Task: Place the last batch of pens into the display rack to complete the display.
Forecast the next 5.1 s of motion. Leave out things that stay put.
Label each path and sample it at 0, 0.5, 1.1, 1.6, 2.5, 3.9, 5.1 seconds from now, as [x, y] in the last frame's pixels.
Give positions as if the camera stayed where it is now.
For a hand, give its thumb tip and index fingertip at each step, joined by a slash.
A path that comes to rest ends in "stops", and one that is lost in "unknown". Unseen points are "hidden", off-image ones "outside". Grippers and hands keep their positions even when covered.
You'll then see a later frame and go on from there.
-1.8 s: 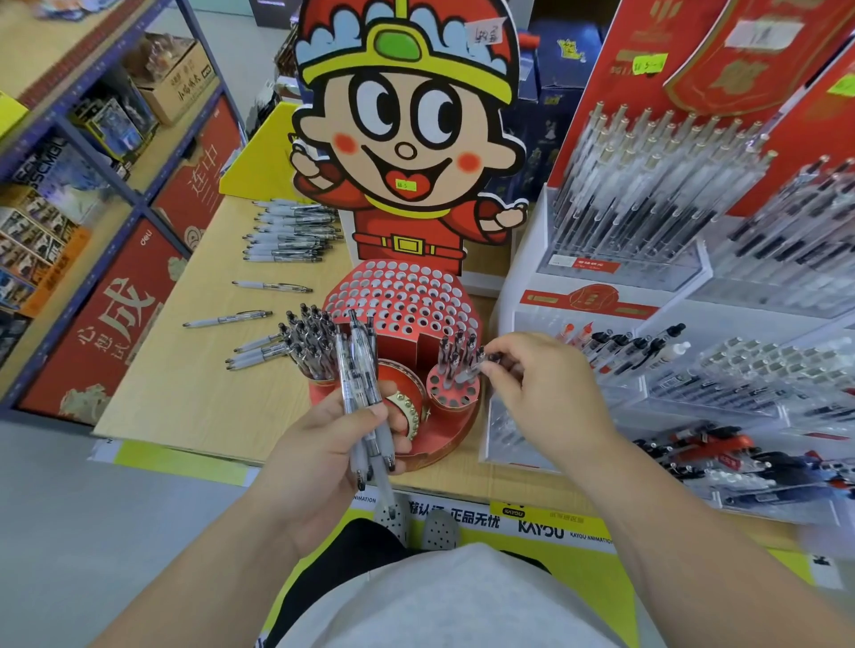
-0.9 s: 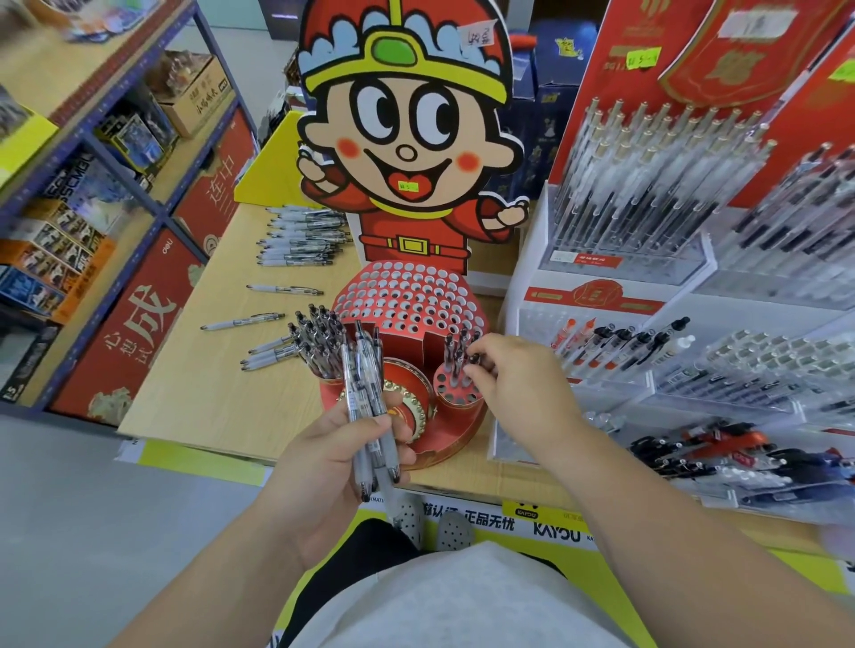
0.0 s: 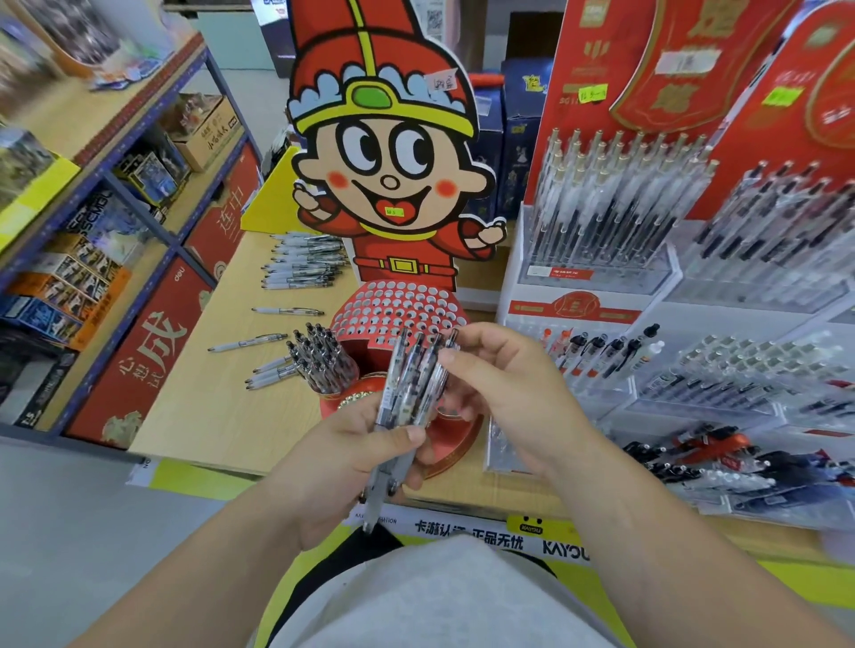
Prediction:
bunch of grey gel pens: [402, 414] [361, 382] [327, 359] [337, 359] [324, 364] [431, 373] [383, 368]
grey gel pen: [433, 387] [437, 373] [432, 364] [434, 365] [435, 370] hidden hidden
grey gel pen: hidden hidden hidden hidden hidden [447, 397] [469, 381]
left hand: [430, 429]/[431, 429] [386, 394]/[397, 392] [341, 348]/[369, 363] [348, 342]/[376, 362] [334, 348]/[359, 363] [433, 399]/[451, 386] [390, 377]/[408, 367]
right hand: [441, 356]/[437, 346] [473, 347]/[474, 346] [438, 360]/[439, 348] [436, 355]/[440, 346] [426, 368]/[430, 357] [468, 373]/[466, 366] [475, 385]/[477, 363]

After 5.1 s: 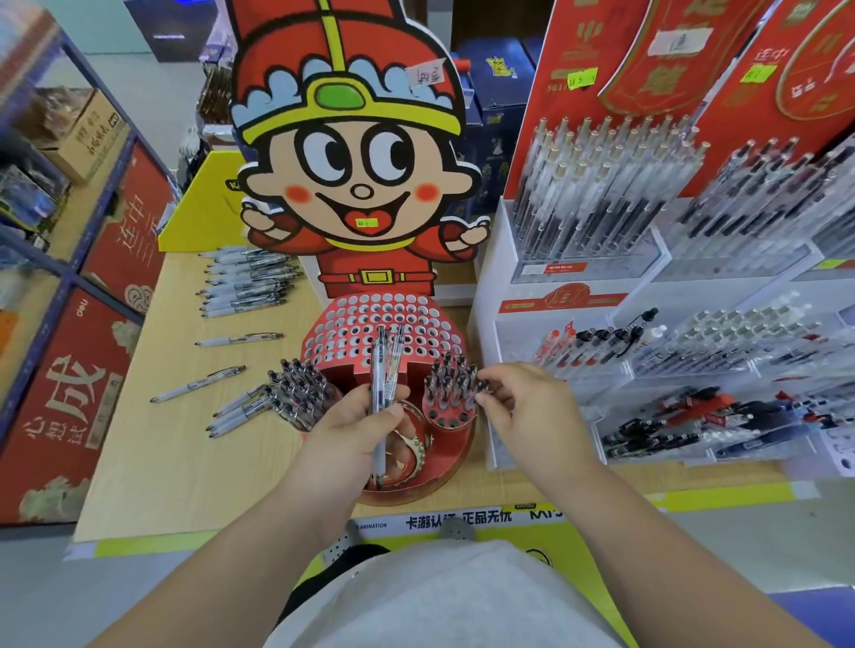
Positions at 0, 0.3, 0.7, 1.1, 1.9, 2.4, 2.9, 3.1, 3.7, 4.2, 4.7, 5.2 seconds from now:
bunch of grey gel pens: [385, 398] [390, 397] [403, 409] [430, 421] [360, 401] [365, 415] [377, 419] [380, 420] [429, 419] hidden hidden hidden
grey gel pen: hidden hidden hidden [452, 403] [497, 386] [475, 405] [471, 403] [472, 403] hidden hidden hidden hidden
grey gel pen: hidden hidden hidden hidden hidden hidden hidden hidden [447, 415] [455, 398] [462, 406] [459, 408]
left hand: [394, 406]/[411, 392] [398, 410]/[417, 393] [413, 422]/[435, 414] [451, 440]/[463, 444] [380, 404]/[384, 420] [384, 418]/[395, 431] [393, 424]/[409, 434] [396, 427]/[414, 435] [440, 446]/[456, 465] [379, 399]/[398, 416] [363, 407]/[383, 419] [376, 411]/[395, 424]
right hand: [480, 394]/[478, 371] [476, 390]/[476, 372] [475, 393]/[476, 370] [470, 380]/[466, 373] [527, 373]/[526, 358] [483, 402]/[481, 385] [470, 406]/[465, 385] [469, 405]/[463, 383] [455, 392]/[452, 388] [496, 367]/[488, 350] [474, 401]/[457, 381] [465, 413]/[451, 395]

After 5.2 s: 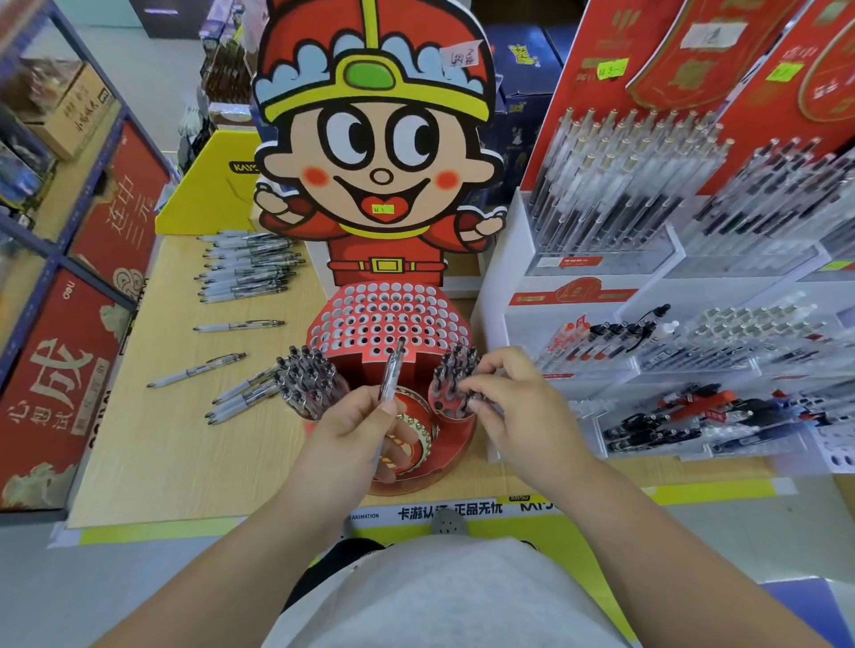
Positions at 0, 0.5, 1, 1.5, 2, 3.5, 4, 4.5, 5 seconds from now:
grey gel pen: [389, 389] [445, 391] [487, 372] [460, 392] [455, 396] hidden hidden hidden hidden
left hand: [388, 400]/[407, 413] [434, 412]/[442, 423] [432, 398]/[414, 357] [409, 442]/[393, 373] [407, 447]/[393, 386] [130, 396]/[138, 361] [142, 394]/[157, 355] [189, 372]/[230, 314] [221, 316]/[245, 270]
right hand: [474, 405]/[461, 386] [475, 366]/[473, 350] [505, 357]/[509, 346] [461, 382]/[455, 370] [455, 402]/[457, 385] [157, 400]/[181, 386] [223, 409]/[261, 387] [237, 381]/[256, 399] [241, 379]/[269, 397]

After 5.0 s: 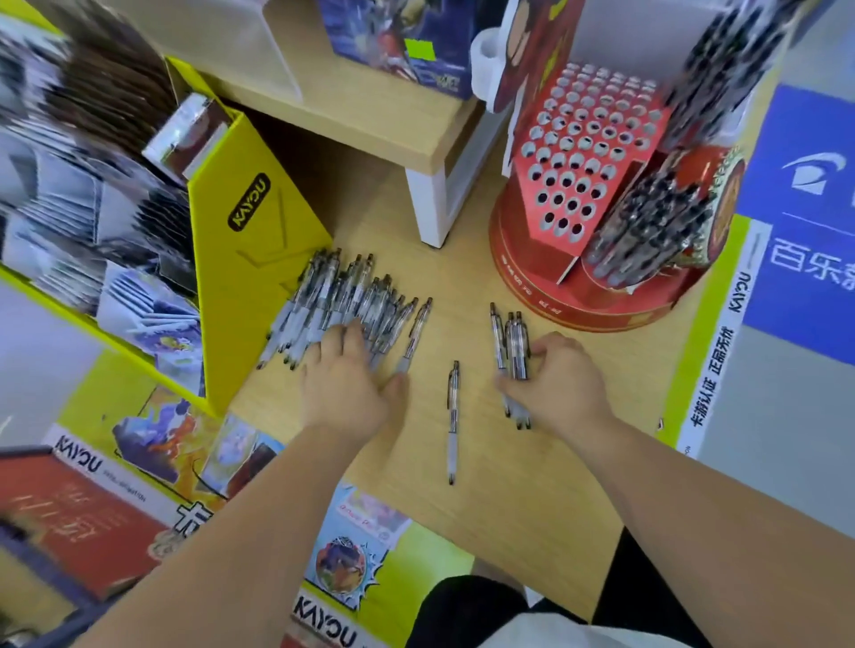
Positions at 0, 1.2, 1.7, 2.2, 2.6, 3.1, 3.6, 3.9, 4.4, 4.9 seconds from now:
bundle of grey and black gel pens: [513, 365] [505, 406] [471, 410] [464, 412] [462, 414] [468, 416] [525, 407] [643, 400] outside outside
left hand: [401, 369]/[350, 320] [446, 413]/[417, 395] [471, 433]/[453, 428] [464, 423]/[461, 431] [462, 417]/[460, 425] [473, 424]/[480, 412] [536, 407]/[540, 384] [663, 402]/[653, 358] outside outside
right hand: [498, 373]/[530, 354] [498, 425]/[518, 410] [486, 420]/[490, 403] [476, 410]/[474, 415] [470, 407]/[473, 417] [482, 415]/[477, 420] [549, 400]/[537, 405] [674, 381]/[656, 395] outside outside

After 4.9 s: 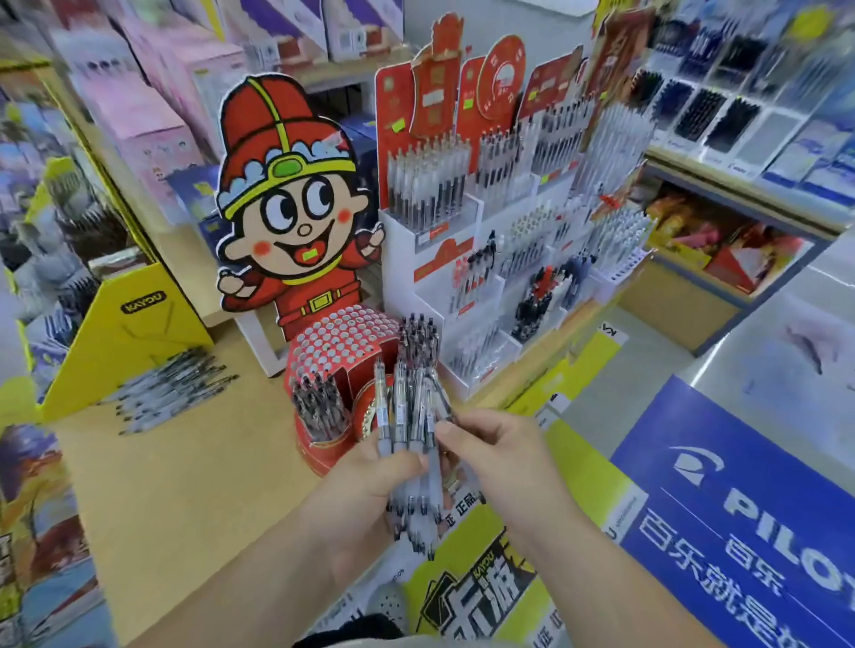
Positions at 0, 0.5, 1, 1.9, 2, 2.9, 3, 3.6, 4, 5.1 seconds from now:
bundle of grey and black gel pens: [412, 452] [402, 379] [414, 325] [353, 360] [348, 359] [340, 363] [340, 364] [338, 368] [344, 362] [353, 343]
grey gel pen: hidden [452, 356] [478, 298] [416, 312] [412, 317] [410, 336] [410, 335] [418, 344] [416, 348] hidden
left hand: [447, 468]/[462, 445] [428, 385]/[432, 368] [451, 316]/[420, 313] [381, 341]/[367, 349] [373, 341]/[363, 343] [376, 351]/[361, 355] [367, 353]/[360, 355] [363, 359]/[357, 361] [368, 353]/[360, 352] [368, 329]/[371, 314]
right hand: [441, 423]/[436, 452] [443, 357]/[438, 346] [463, 298]/[462, 230] [418, 302]/[417, 285] [412, 307]/[410, 293] [410, 334]/[407, 324] [411, 332]/[408, 323] [413, 349]/[409, 339] [411, 355]/[412, 344] [360, 310]/[359, 315]

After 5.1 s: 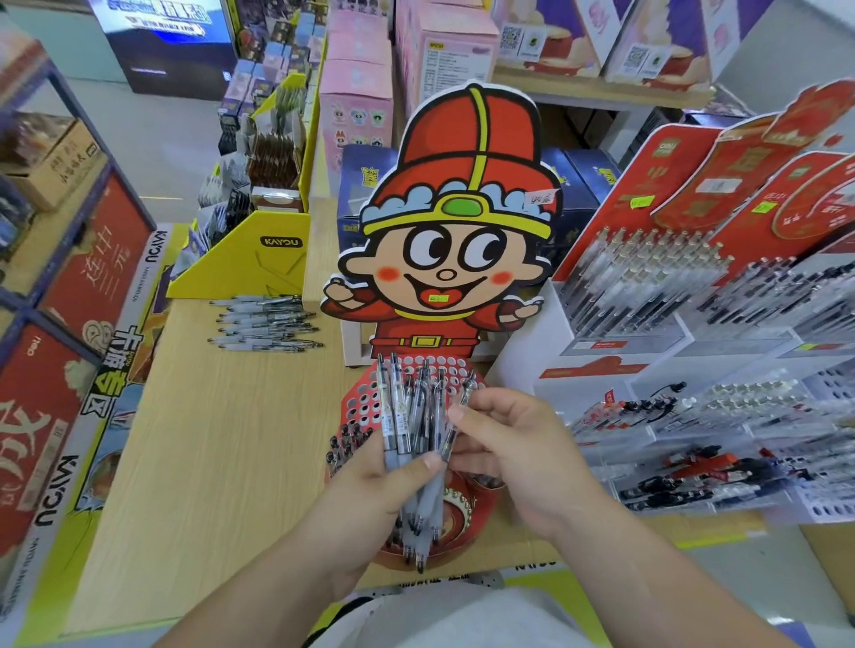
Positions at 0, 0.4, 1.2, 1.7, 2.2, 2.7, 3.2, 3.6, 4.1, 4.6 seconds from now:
bundle of grey and black gel pens: [414, 457] [393, 455] [342, 447] [356, 452] [369, 448] [430, 447] [373, 447] [325, 439] [259, 429] [299, 448]
grey gel pen: [446, 448] [440, 451] [458, 402] [455, 407] [455, 406] [464, 403] [476, 399] hidden hidden hidden
grey gel pen: hidden hidden hidden hidden hidden [464, 455] [465, 371] [441, 390] [435, 402] [443, 407]
left hand: [442, 447]/[456, 436] [419, 455]/[424, 455] [363, 441]/[351, 452] [385, 448]/[382, 441] [398, 448]/[396, 438] [463, 454]/[447, 443] [400, 443]/[401, 443] [355, 441]/[352, 446] [289, 438]/[290, 436] [331, 452]/[326, 447]
right hand: [449, 411]/[446, 413] [454, 411]/[443, 408] [451, 411]/[454, 405] [446, 414]/[452, 405] [443, 420]/[450, 396] [460, 388]/[465, 380] [468, 353]/[473, 339] [437, 389]/[437, 371] [436, 398]/[439, 384] [432, 415]/[443, 400]

